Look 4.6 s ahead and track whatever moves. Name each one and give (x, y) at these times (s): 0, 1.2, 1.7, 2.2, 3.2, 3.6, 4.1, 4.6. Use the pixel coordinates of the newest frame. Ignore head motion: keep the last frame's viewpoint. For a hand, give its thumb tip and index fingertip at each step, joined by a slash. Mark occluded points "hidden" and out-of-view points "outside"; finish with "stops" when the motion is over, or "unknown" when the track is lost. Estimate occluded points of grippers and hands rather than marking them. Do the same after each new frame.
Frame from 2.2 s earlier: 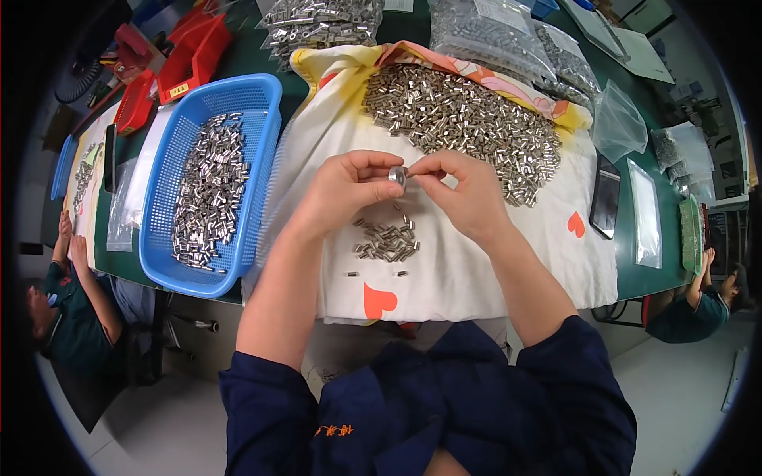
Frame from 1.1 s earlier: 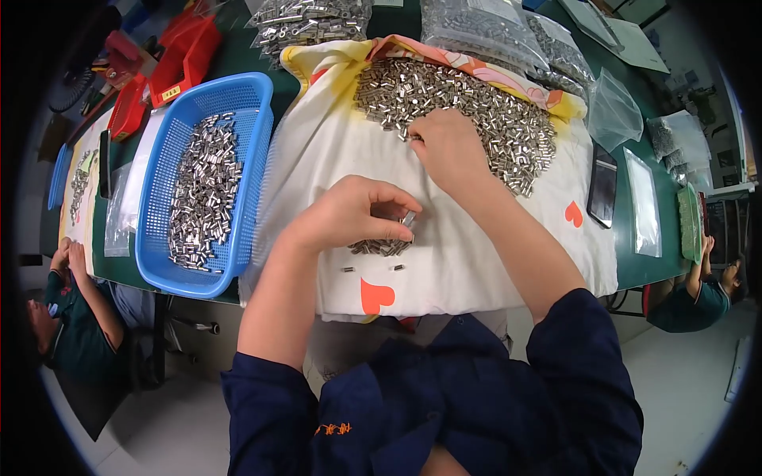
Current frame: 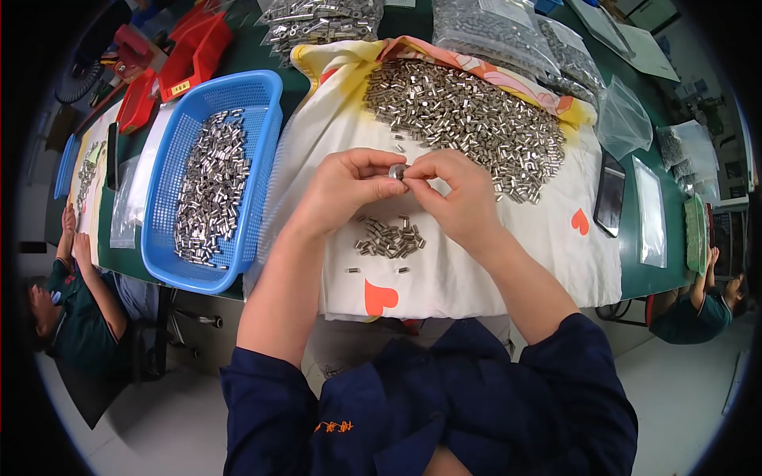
round steel ring gauge: (396, 173) (412, 223) (409, 227) (404, 209) (400, 186) (410, 210) (399, 174) (398, 176)
small metal sleeve: hidden hidden (412, 140) (411, 157) (408, 188) hidden hidden hidden
left hand: (399, 184)/(402, 160) (404, 238)/(414, 214) (402, 245)/(415, 220) (399, 222)/(411, 200) (397, 199)/(404, 175) (407, 226)/(415, 203) (401, 188)/(404, 164) (402, 193)/(403, 169)
right hand: (415, 181)/(417, 176) outside/(411, 460) (419, 145)/(416, 133) (411, 159)/(412, 160) (416, 193)/(412, 184) (409, 142)/(410, 135) (418, 180)/(415, 171) (415, 187)/(416, 178)

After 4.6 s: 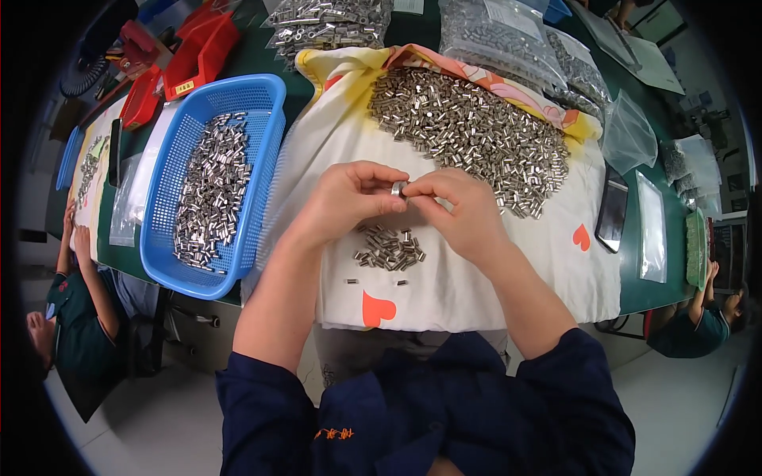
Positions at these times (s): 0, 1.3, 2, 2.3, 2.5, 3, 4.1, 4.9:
round steel ring gauge: (399, 188) (397, 187) (404, 206) (404, 203) (398, 189) (400, 189) (401, 198) (399, 196)
small metal sleeve: hidden hidden (443, 162) (438, 173) (419, 181) (407, 193) hidden hidden
small metal sleeve: hidden hidden hidden hidden hidden hidden (437, 164) (407, 197)
left hand: (402, 205)/(404, 181) (398, 200)/(401, 174) (400, 223)/(407, 199) (401, 219)/(408, 195) (400, 206)/(405, 180) (403, 203)/(403, 179) (403, 215)/(410, 191) (403, 211)/(408, 185)
right hand: (416, 200)/(417, 191) (414, 198)/(414, 188) (451, 171)/(448, 162) (446, 173)/(438, 170) (433, 185)/(426, 178) (416, 198)/(416, 192) (440, 172)/(441, 166) (423, 198)/(421, 186)

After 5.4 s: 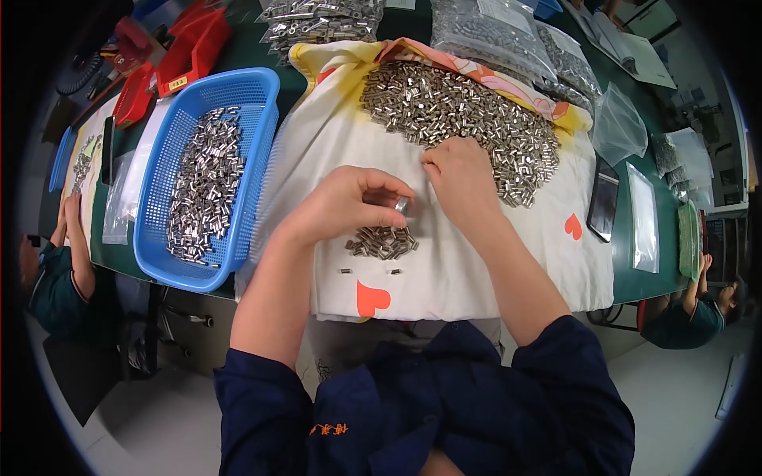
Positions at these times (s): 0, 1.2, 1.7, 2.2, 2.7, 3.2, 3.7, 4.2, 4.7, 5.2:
round steel ring gauge: (401, 206) (395, 177) (396, 196) (392, 180) (396, 177) (400, 201) (397, 189) (393, 179) (393, 179) (394, 191)
small metal sleeve: hidden hidden (444, 149) (426, 167) (403, 179) hidden hidden hidden hidden hidden
small metal sleeve: hidden hidden hidden hidden hidden (444, 145) (424, 162) (400, 181) (405, 181) (409, 181)
left hand: (400, 226)/(410, 199) (396, 193)/(399, 170) (395, 209)/(401, 185) (390, 195)/(399, 171) (397, 193)/(400, 168) (399, 216)/(404, 191) (398, 210)/(404, 184) (394, 193)/(398, 167) (395, 193)/(398, 171) (395, 205)/(401, 180)
right hand: (430, 166)/(429, 161) (408, 189)/(410, 181) (448, 164)/(447, 155) (434, 169)/(435, 165) (411, 187)/(412, 181) (445, 159)/(445, 151) (429, 164)/(432, 162) (412, 190)/(412, 183) (409, 191)/(409, 188) (413, 188)/(412, 176)

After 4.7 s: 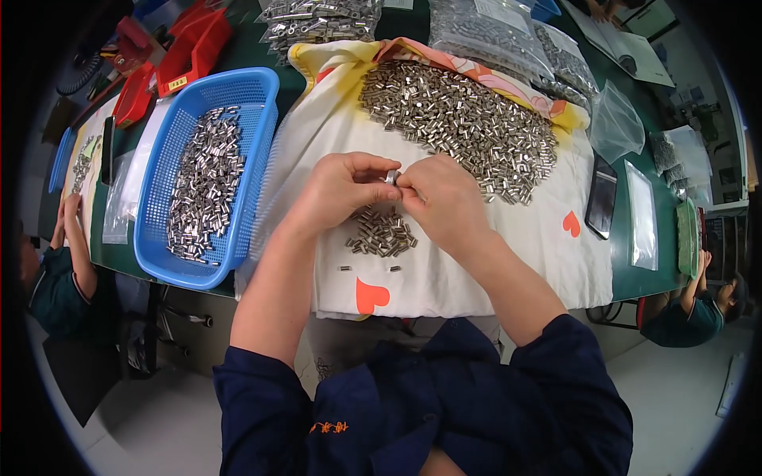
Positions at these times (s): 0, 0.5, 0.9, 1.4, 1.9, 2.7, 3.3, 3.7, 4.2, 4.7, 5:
round steel ring gauge: (392, 177) (393, 188) (398, 204) (390, 174) (393, 174) (396, 205) (393, 175) (389, 175) (399, 208) (393, 180) (391, 174)
small metal sleeve: hidden hidden (433, 160) (398, 176) (400, 177) hidden hidden hidden hidden hidden hidden
small metal sleeve: hidden hidden hidden hidden hidden (438, 158) (401, 177) (396, 177) hidden hidden hidden
small metal sleeve: hidden hidden hidden hidden hidden hidden hidden hidden hidden (420, 157) (400, 178)
left hand: (394, 191)/(397, 169) (394, 202)/(400, 178) (397, 221)/(405, 195) (392, 187)/(396, 161) (393, 191)/(396, 166) (394, 225)/(402, 200) (394, 190)/(398, 167) (393, 190)/(396, 168) (397, 225)/(405, 199) (391, 201)/(399, 174) (391, 188)/(396, 164)
right hand: (408, 189)/(408, 185) (412, 186)/(411, 174) (439, 158)/(435, 156) (410, 183)/(407, 176) (409, 186)/(410, 181) (445, 161)/(446, 160) (412, 183)/(410, 178) (409, 188)/(409, 181) (437, 153)/(437, 149) (429, 162)/(427, 158) (410, 184)/(408, 177)

